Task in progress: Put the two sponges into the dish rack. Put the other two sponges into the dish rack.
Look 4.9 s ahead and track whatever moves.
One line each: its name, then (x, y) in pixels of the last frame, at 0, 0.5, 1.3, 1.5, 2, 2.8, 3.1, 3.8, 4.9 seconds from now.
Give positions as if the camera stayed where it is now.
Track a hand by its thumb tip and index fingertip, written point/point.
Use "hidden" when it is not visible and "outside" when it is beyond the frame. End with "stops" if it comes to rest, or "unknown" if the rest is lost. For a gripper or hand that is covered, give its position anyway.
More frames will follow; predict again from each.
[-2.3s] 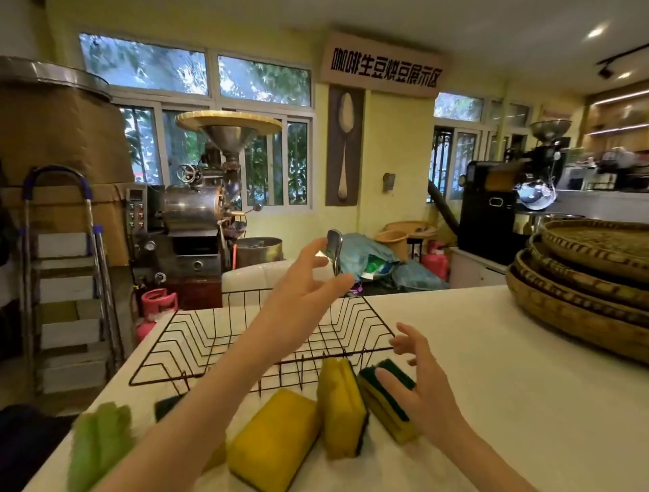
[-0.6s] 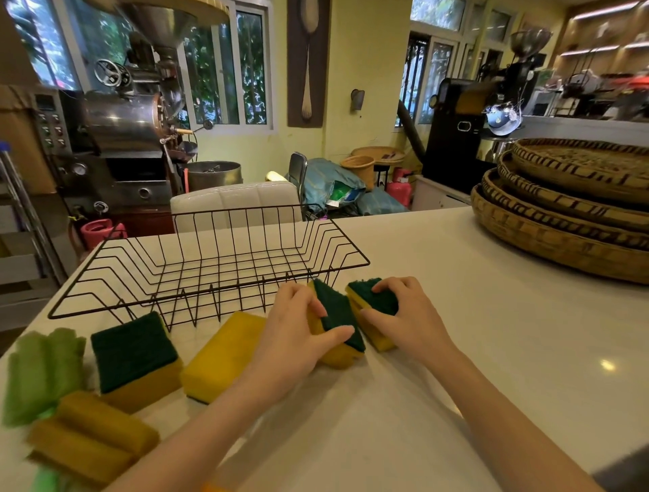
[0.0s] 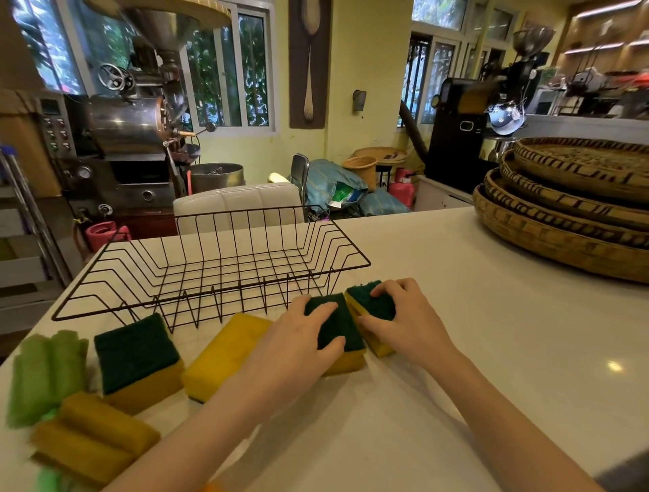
yellow and green sponge: (337, 333) (336, 330) (264, 212) (219, 196) (180, 253) (176, 263) (176, 266) (152, 269) (152, 269)
yellow and green sponge: (371, 313) (375, 316) (330, 204) (273, 188) (215, 221) (203, 255) (200, 258) (205, 261) (205, 261)
yellow and green sponge: (140, 363) (140, 363) (140, 363) (140, 363) (140, 363) (140, 363) (140, 363) (140, 363) (153, 359)
yellow and green sponge: (226, 355) (226, 355) (226, 355) (226, 355) (226, 355) (226, 355) (226, 355) (226, 355) (229, 338)
left hand: (349, 330)/(340, 289) (352, 356)/(342, 301) (278, 243)/(274, 185) (227, 224)/(224, 174) (182, 266)/(180, 246) (167, 271)/(171, 252) (163, 270)/(169, 254) (188, 270)/(191, 233) (172, 384)/(182, 328)
right hand: (354, 313)/(369, 289) (361, 330)/(367, 291) (314, 224)/(327, 184) (254, 204)/(272, 171) (198, 234)/(216, 209) (186, 270)/(207, 242) (184, 272)/(203, 243) (173, 277)/(175, 235) (245, 326)/(236, 317)

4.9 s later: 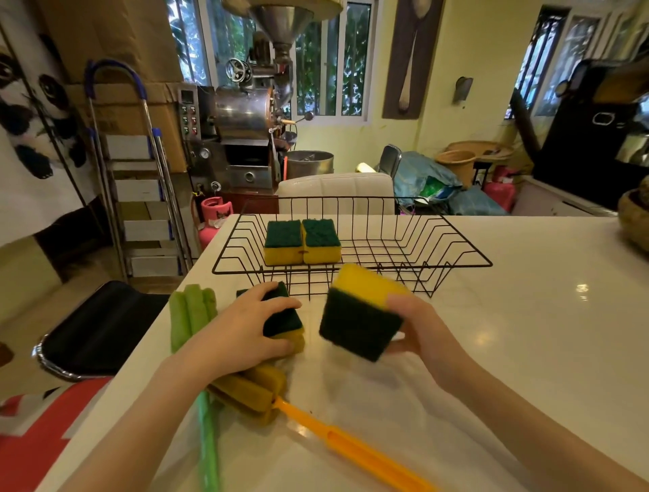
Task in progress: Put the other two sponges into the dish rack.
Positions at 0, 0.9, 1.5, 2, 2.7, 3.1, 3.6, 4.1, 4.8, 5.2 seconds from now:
yellow and green sponge: (278, 318) (311, 321) (321, 322) (318, 319) (319, 333) (320, 333) (344, 316) (372, 196) (357, 242) (358, 242)
yellow and green sponge: (363, 311) (355, 321) (378, 322) (379, 324) (380, 331) (379, 333) (418, 319) (430, 183) (390, 220) (393, 234)
left hand: (299, 342)/(307, 296) (330, 352)/(348, 307) (340, 352)/(355, 306) (331, 341)/(344, 303) (331, 354)/(343, 316) (335, 361)/(337, 326) (359, 331)/(362, 294) (382, 211)/(377, 182) (366, 246)/(366, 222) (362, 246)/(368, 224)
right hand: (381, 303)/(363, 294) (371, 309)/(373, 289) (385, 316)/(383, 276) (410, 319)/(393, 273) (364, 362)/(368, 319) (373, 368)/(369, 319) (431, 349)/(404, 300) (429, 211)/(420, 165) (391, 243)/(385, 206) (395, 255)/(382, 222)

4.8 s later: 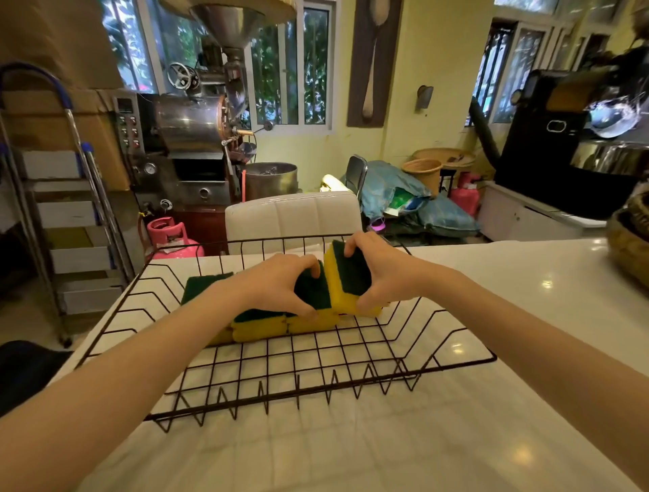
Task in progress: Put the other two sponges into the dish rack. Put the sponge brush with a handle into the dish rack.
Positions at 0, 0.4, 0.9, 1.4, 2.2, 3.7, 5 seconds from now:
yellow and green sponge: (351, 278) (356, 294) stops
orange-handled sponge brush: outside outside outside outside outside outside (254, 351)
left hand: (320, 313)/(321, 276) (316, 312)/(324, 279) (319, 315)/(327, 279) (316, 328)/(328, 283) outside/(172, 377) (157, 483)/(209, 354) (215, 358)/(227, 323)
right hand: (354, 308)/(344, 256) (361, 320)/(342, 273) (358, 320)/(337, 279) (362, 324)/(339, 280) outside/(150, 364) (291, 455)/(298, 437) (299, 351)/(297, 355)

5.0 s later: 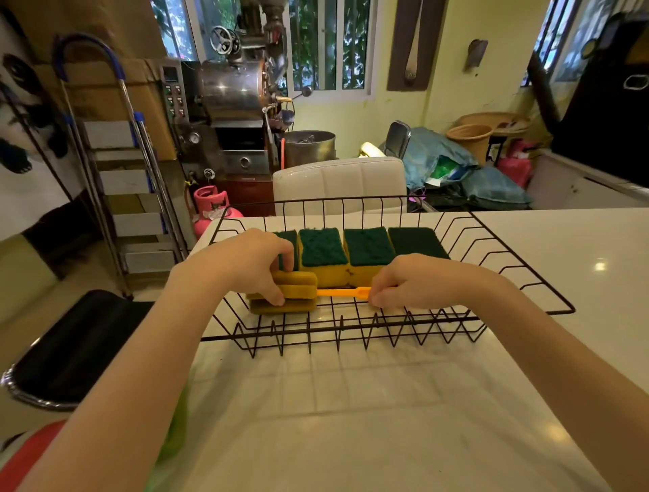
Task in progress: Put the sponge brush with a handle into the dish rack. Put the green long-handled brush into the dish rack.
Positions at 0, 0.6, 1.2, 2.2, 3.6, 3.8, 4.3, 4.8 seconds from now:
green long-handled sponge brush: (174, 431) (174, 431) (174, 431) (174, 431) (230, 344) (298, 292) (410, 182) (402, 220)
left hand: (289, 300)/(297, 270) (293, 302)/(299, 269) (333, 288)/(336, 244) (240, 274)/(260, 227) (205, 312)/(122, 197) (291, 247)/(233, 141) (352, 195)/(351, 189) (345, 267)/(360, 268)
right hand: (366, 297)/(361, 303) (364, 303)/(354, 300) (345, 277)/(326, 242) (283, 330)/(258, 257) (211, 452)/(200, 422) (297, 359)/(290, 334) (395, 202)/(396, 181) (415, 245)/(400, 245)

